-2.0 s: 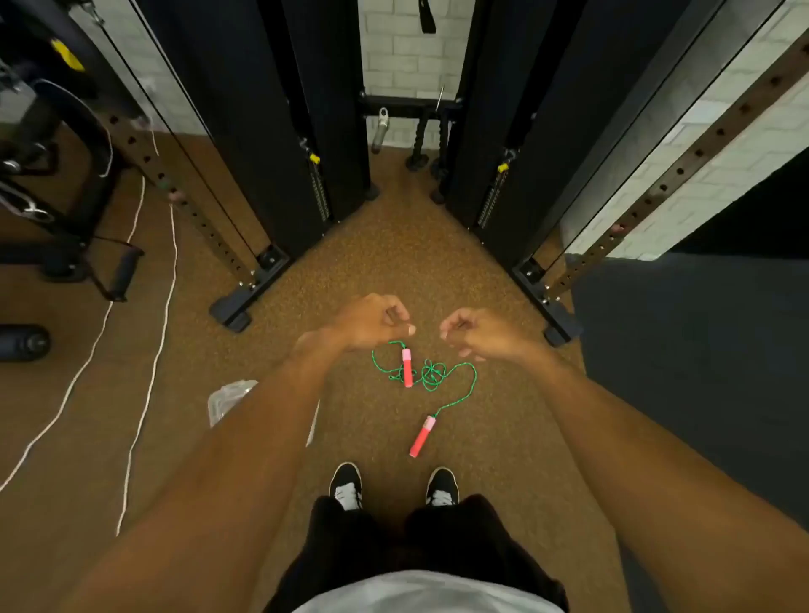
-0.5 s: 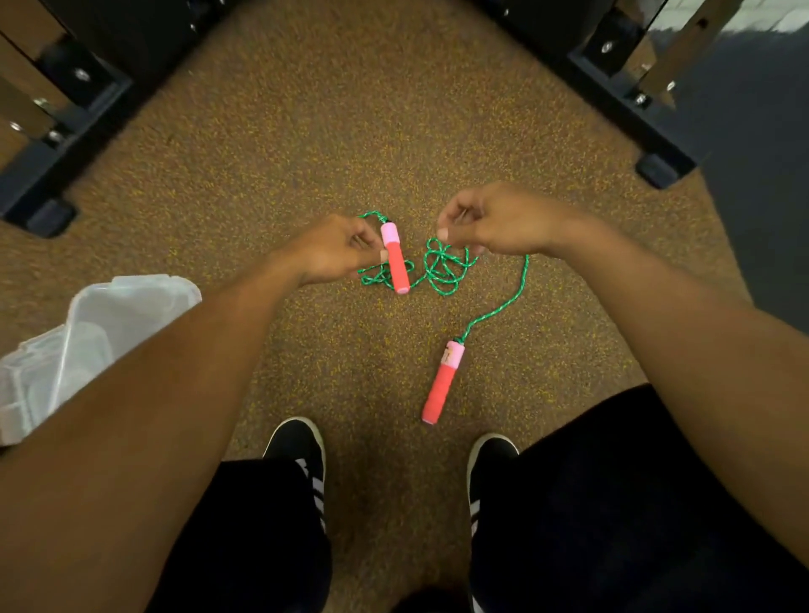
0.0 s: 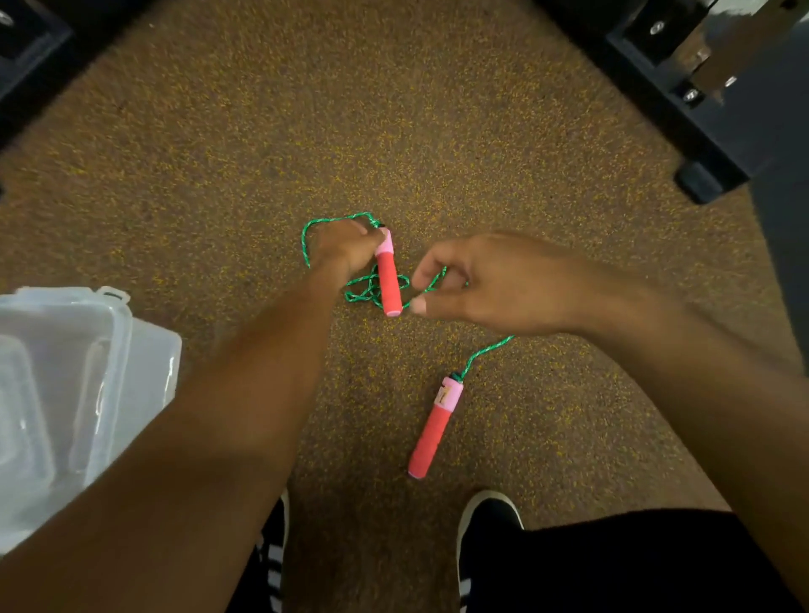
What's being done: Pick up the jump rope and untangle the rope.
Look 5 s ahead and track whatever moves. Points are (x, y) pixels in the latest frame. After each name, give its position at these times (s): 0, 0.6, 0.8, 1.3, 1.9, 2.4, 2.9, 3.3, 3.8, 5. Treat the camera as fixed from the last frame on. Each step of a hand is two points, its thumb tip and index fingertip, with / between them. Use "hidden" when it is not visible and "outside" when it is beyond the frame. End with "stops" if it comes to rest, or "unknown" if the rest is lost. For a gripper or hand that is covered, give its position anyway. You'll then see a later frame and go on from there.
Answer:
green jump rope with red and pink handles: (392, 291) (404, 291) (394, 305) (389, 281) (469, 261) (752, 402) (689, 562) (484, 452) (591, 555) (562, 479)
left hand: (389, 228)/(374, 252) (409, 260)/(398, 225) (404, 280)/(419, 243) unknown
right hand: (408, 305)/(415, 290) (419, 301)/(429, 290) (446, 291)/(451, 268) (560, 64)/(525, 94) unknown

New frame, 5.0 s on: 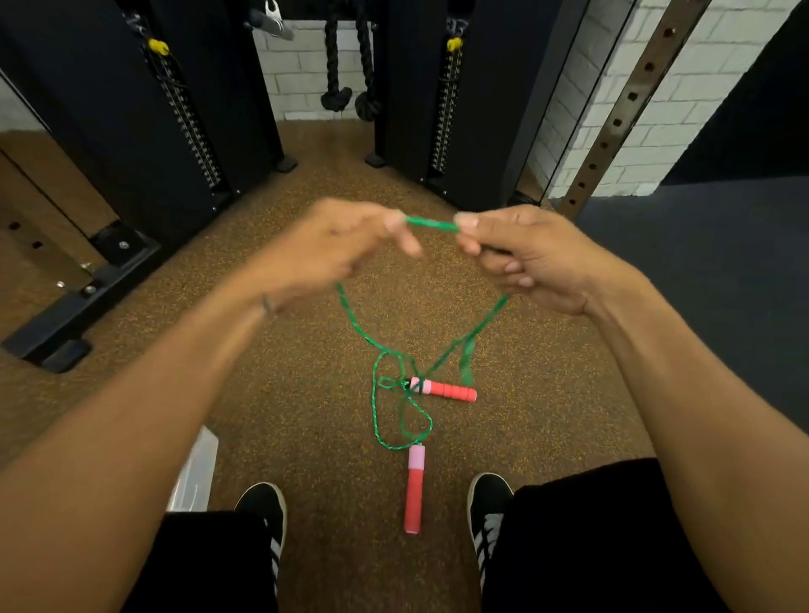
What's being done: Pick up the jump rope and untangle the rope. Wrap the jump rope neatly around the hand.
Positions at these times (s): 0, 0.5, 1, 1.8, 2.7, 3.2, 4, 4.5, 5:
green jump rope with red and pink handles: (417, 383) (422, 415) (412, 411) (469, 374) (416, 348) (378, 348) (368, 310) (387, 339) (373, 348)
left hand: (399, 215)/(415, 250) (316, 294)/(314, 309) (363, 225)/(366, 261) (340, 286)/(348, 303) (437, 303)/(451, 272) (386, 197)/(408, 227) (385, 208)/(404, 204) (386, 212)/(412, 203) (401, 235)/(420, 246)
right hand: (461, 215)/(475, 252) (455, 224)/(473, 263) (451, 249)/(467, 279) (500, 170)/(503, 209) (460, 218)/(493, 228) (471, 213)/(493, 230) (405, 291)/(418, 325) (400, 296)/(415, 325) (388, 296)/(405, 311)

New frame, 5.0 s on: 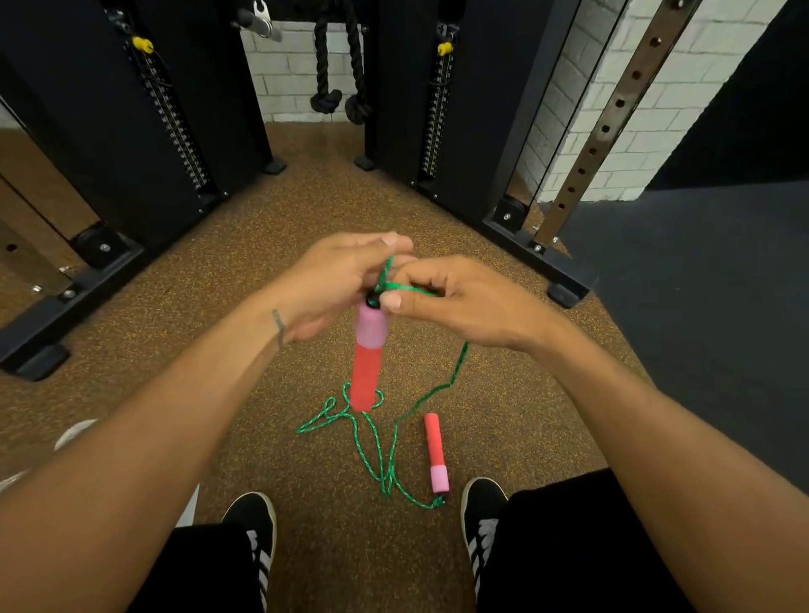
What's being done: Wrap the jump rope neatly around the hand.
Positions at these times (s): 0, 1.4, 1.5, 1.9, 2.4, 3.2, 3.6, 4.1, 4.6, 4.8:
green jump rope with red and pink handles: (368, 354) (395, 353) (385, 352) (385, 316) (353, 331) (378, 356) (387, 340) (362, 321) (347, 331) (361, 337)
left hand: (397, 239)/(416, 250) (435, 263)/(467, 279) (438, 267)/(468, 281) (388, 200)/(416, 185) (382, 218)/(399, 217) (432, 269)/(464, 278) (418, 239)/(454, 238) (382, 223)/(409, 211) (392, 261)/(418, 241) (402, 267)/(429, 254)
right hand: (384, 301)/(401, 316) (450, 213)/(448, 238) (449, 211)/(447, 235) (404, 270)/(405, 299) (399, 298)/(399, 322) (442, 217)/(438, 242) (428, 274)/(403, 283) (395, 288)/(392, 311) (410, 245)/(417, 269) (423, 230)/(419, 251)

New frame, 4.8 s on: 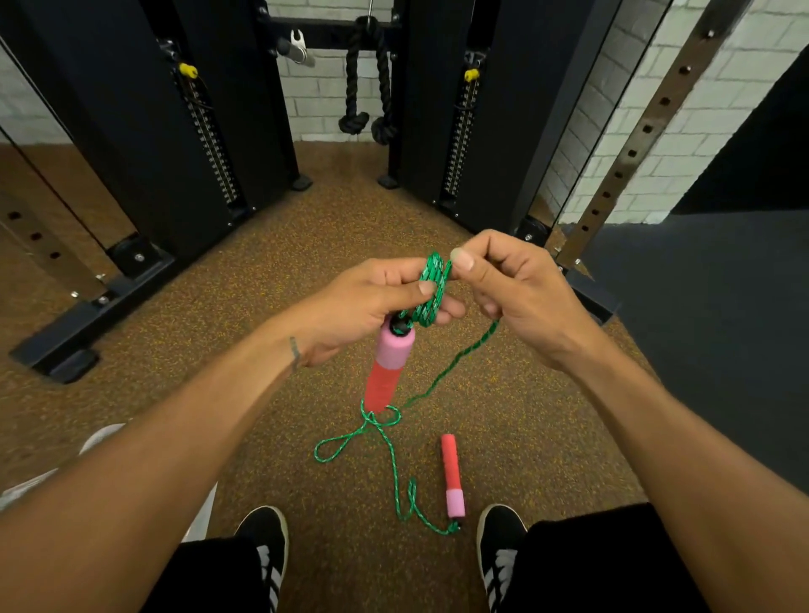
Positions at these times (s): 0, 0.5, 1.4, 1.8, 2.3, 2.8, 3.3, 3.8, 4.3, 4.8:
green jump rope with red and pink handles: (391, 356) (400, 371) (377, 333) (381, 342) (387, 355) (399, 357) (394, 332) (379, 336) (390, 357) (394, 355)
left hand: (433, 288)/(460, 276) (445, 294)/(475, 289) (417, 241)/(442, 218) (420, 260)/(441, 244) (434, 280)/(461, 280) (441, 269)/(474, 273) (416, 231)/(443, 227) (423, 258)/(435, 256) (442, 272)/(466, 285) (442, 284)/(467, 284)
right hand: (458, 254)/(453, 274) (467, 247)/(467, 260) (409, 304)/(400, 331) (423, 293)/(427, 319) (463, 251)/(459, 259) (449, 264)/(435, 278) (417, 298)/(409, 322) (421, 309)/(420, 325) (461, 253)/(456, 264) (456, 256)/(442, 269)

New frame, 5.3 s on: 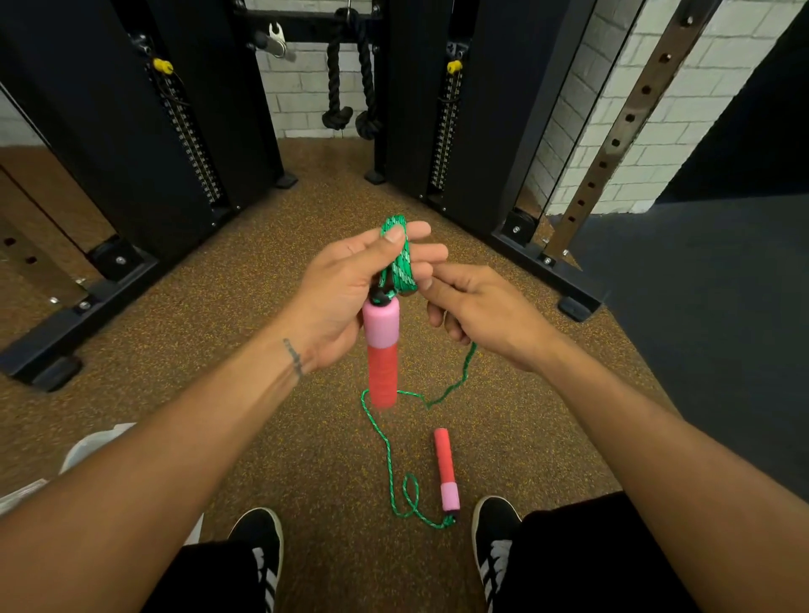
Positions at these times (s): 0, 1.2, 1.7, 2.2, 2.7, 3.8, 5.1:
green jump rope with red and pink handles: (382, 331) (371, 346) (382, 361) (384, 362) (398, 361) (368, 338) (379, 340)
left hand: (398, 236)/(423, 232) (413, 300)/(436, 293) (428, 327)/(452, 310) (428, 329)/(457, 300) (426, 342)/(464, 290) (398, 316)/(428, 289) (427, 288)/(450, 259)
right hand: (414, 276)/(407, 296) (416, 289)/(420, 288) (429, 272)/(436, 271) (442, 262)/(434, 279) (441, 276)/(430, 278) (421, 297)/(419, 309) (422, 307)/(414, 320)

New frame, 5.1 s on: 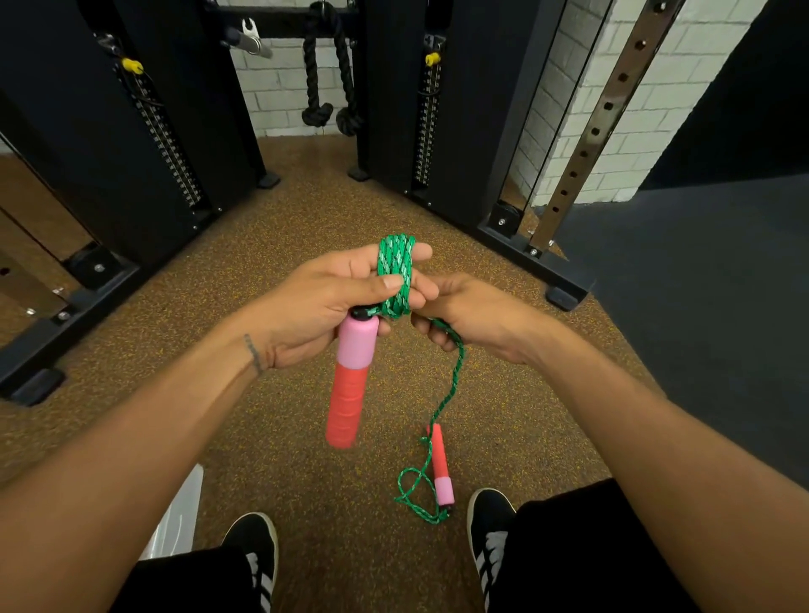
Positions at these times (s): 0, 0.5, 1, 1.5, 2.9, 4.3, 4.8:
green jump rope with red and pink handles: (359, 339) (347, 329) (357, 358) (355, 356) (334, 322) (360, 341) (363, 333)
left hand: (404, 284)/(427, 254) (386, 267)/(404, 245) (407, 321)/(429, 307) (414, 310)/(440, 286) (378, 274)/(390, 233) (397, 305)/(432, 283) (394, 280)/(424, 255)
right hand: (403, 303)/(394, 317) (380, 316)/(373, 339) (413, 262)/(418, 280) (419, 246)/(419, 265) (378, 313)/(375, 333) (418, 248)/(409, 262) (410, 263)/(395, 261)

